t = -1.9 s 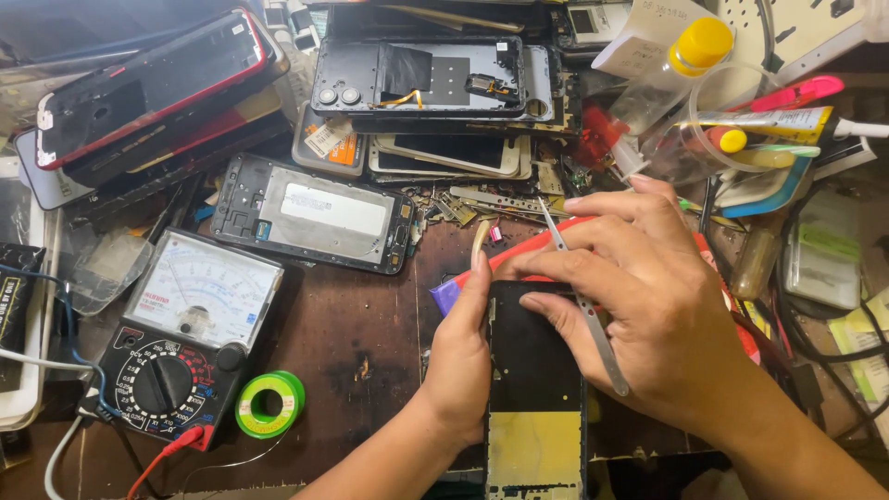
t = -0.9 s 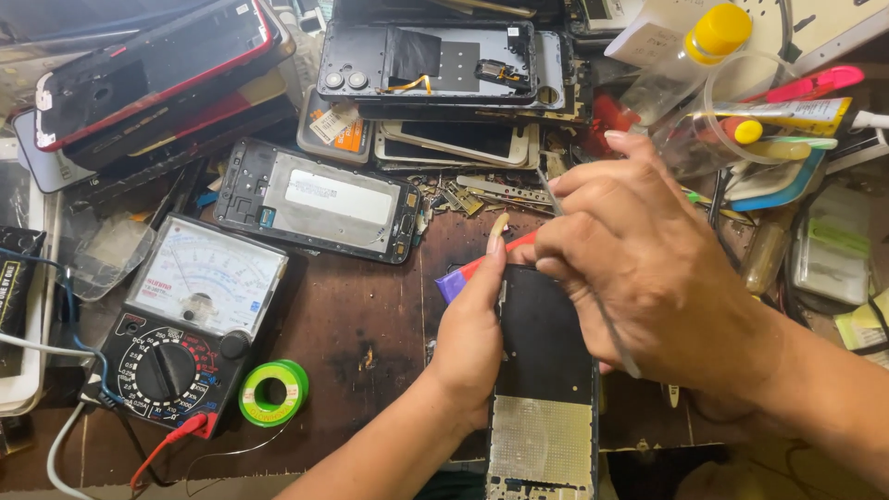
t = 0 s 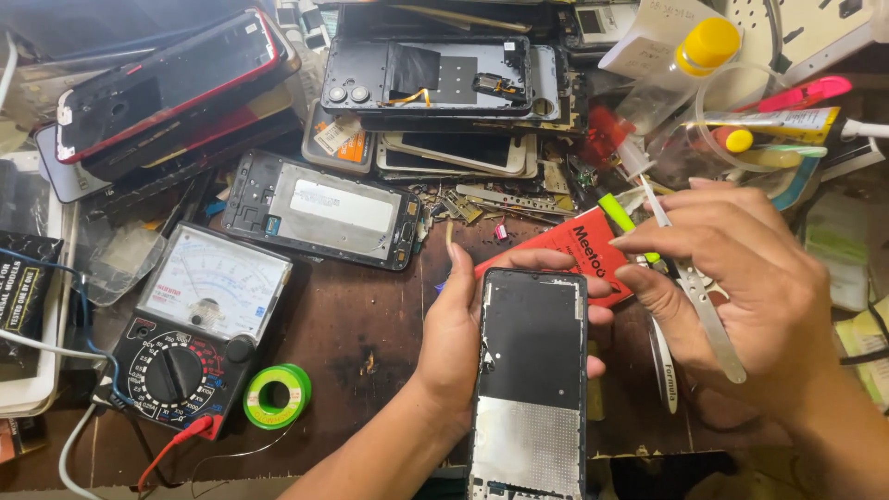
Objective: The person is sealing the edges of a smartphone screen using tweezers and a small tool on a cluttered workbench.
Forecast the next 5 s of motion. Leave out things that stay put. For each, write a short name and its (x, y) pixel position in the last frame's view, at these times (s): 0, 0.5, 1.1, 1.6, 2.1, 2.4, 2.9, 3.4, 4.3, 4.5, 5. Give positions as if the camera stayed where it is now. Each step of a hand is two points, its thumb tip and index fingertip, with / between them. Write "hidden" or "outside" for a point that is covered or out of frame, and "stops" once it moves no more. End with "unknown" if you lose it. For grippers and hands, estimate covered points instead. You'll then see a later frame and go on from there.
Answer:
metal tweezers with perforated handle: (692, 281) (660, 304) (561, 299) (621, 236) (686, 297) (662, 290) (641, 277) (633, 275) (664, 270) (708, 255) (705, 293)
left hand: (455, 238)/(565, 264) (458, 236)/(580, 278) (494, 245)/(558, 281) (472, 234)/(588, 287) (479, 239)/(576, 278) (468, 238)/(579, 252) (496, 236)/(591, 259) (501, 240)/(594, 274) (475, 239)/(587, 269) (463, 234)/(579, 276) (440, 230)/(564, 259)
right hand: (622, 268)/(629, 244) (589, 281)/(589, 266) (546, 262)/(537, 270) (573, 216)/(587, 211) (596, 265)/(582, 228) (577, 281)/(546, 274) (562, 278)/(543, 274) (552, 273)/(531, 266) (583, 259)/(566, 262) (625, 231)/(616, 216) (620, 271)/(622, 242)

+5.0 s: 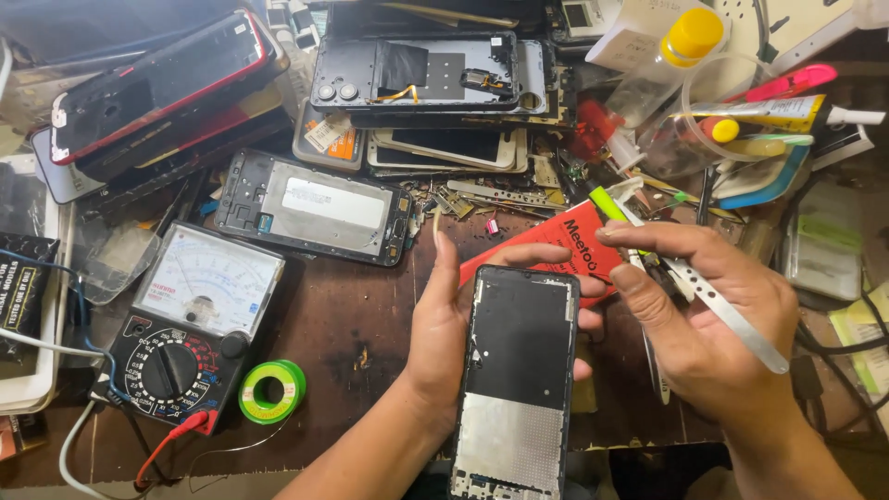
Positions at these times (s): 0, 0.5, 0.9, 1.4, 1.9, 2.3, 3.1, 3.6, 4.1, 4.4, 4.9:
black phone frame with silver foil panel: (515, 387) (528, 408) (549, 374) (533, 234) (506, 277) (498, 303) (497, 302) (499, 306) (504, 309) stops
metal tweezers with perforated handle: (702, 287) (643, 333) (704, 295) (725, 294) (678, 307) (692, 281) (647, 261) (608, 258) (606, 263) (608, 270) (616, 269)
left hand: (438, 229)/(561, 256) (482, 247)/(574, 282) (469, 242)/(565, 284) (587, 414)/(485, 231) (528, 324)/(484, 222) (525, 343)/(487, 257) (532, 336)/(510, 262) (535, 346)/(525, 289) (538, 348)/(528, 292) (538, 353)/(530, 297) (541, 349)/(537, 296)
right hand: (616, 267)/(618, 238) (564, 341)/(571, 308) (619, 300)/(624, 287) (650, 243)/(655, 253) (638, 296)/(609, 271) (662, 280)/(636, 253) (597, 255)/(582, 251) (558, 259)/(540, 258) (558, 261)/(544, 260) (562, 263)/(545, 264) (564, 265)/(545, 264)

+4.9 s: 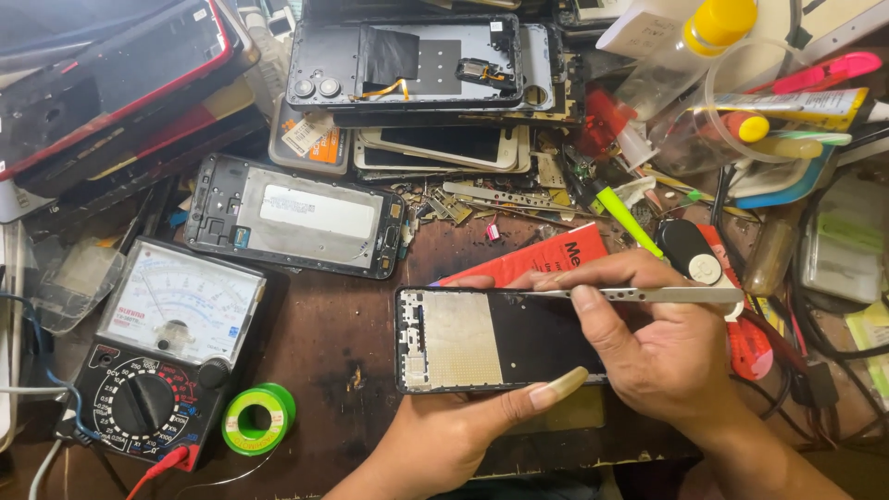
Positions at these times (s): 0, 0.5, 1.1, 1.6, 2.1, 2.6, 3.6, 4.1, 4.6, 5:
metal tweezers with perforated handle: (636, 294) (663, 284) (660, 283) (654, 285) (657, 284) (672, 284) (676, 309) (674, 340) (664, 348) (684, 341)
left hand: (553, 385)/(546, 319) (555, 386)/(550, 325) (555, 385)/(536, 304) (555, 389)/(552, 324) (556, 386)/(550, 327) (559, 389)/(559, 324) (566, 391)/(556, 320) (569, 383)/(505, 287) stops
right hand: (578, 289)/(555, 284) (613, 276)/(589, 278) (612, 277)/(592, 276) (600, 282)/(579, 278) (615, 277)/(600, 273) (626, 282)/(602, 275) (617, 296)/(591, 283) (616, 309)/(596, 282) (618, 316)/(587, 295) (634, 308)/(611, 284)

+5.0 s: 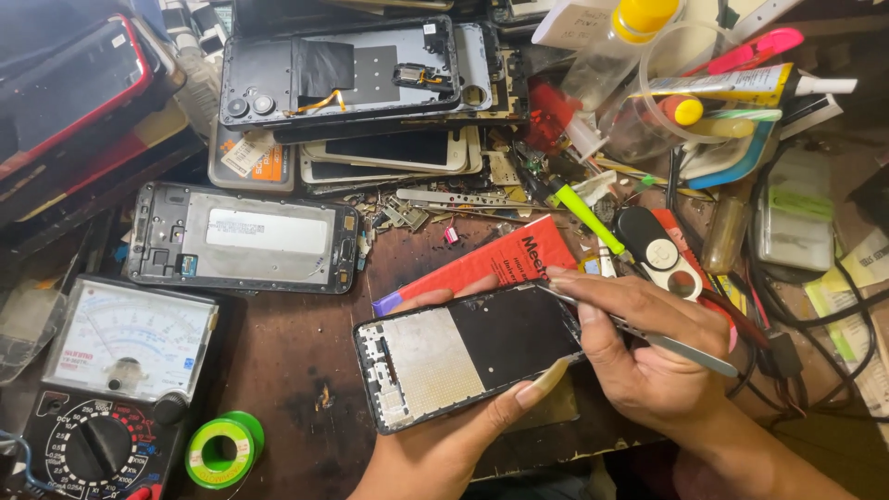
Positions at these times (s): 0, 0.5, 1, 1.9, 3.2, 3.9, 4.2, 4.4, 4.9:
metal tweezers with perforated handle: (638, 331) (625, 336) (632, 345) (643, 324) (641, 331) (663, 316) (637, 330) (631, 341) (631, 354)
right hand: (588, 302)/(565, 280) (573, 312)/(544, 293) (586, 312)/(558, 285) (589, 299)/(570, 274) (590, 303)/(568, 288) (606, 304)/(585, 281) (585, 308)/(566, 285) (583, 311)/(565, 289) (588, 318)/(565, 301)

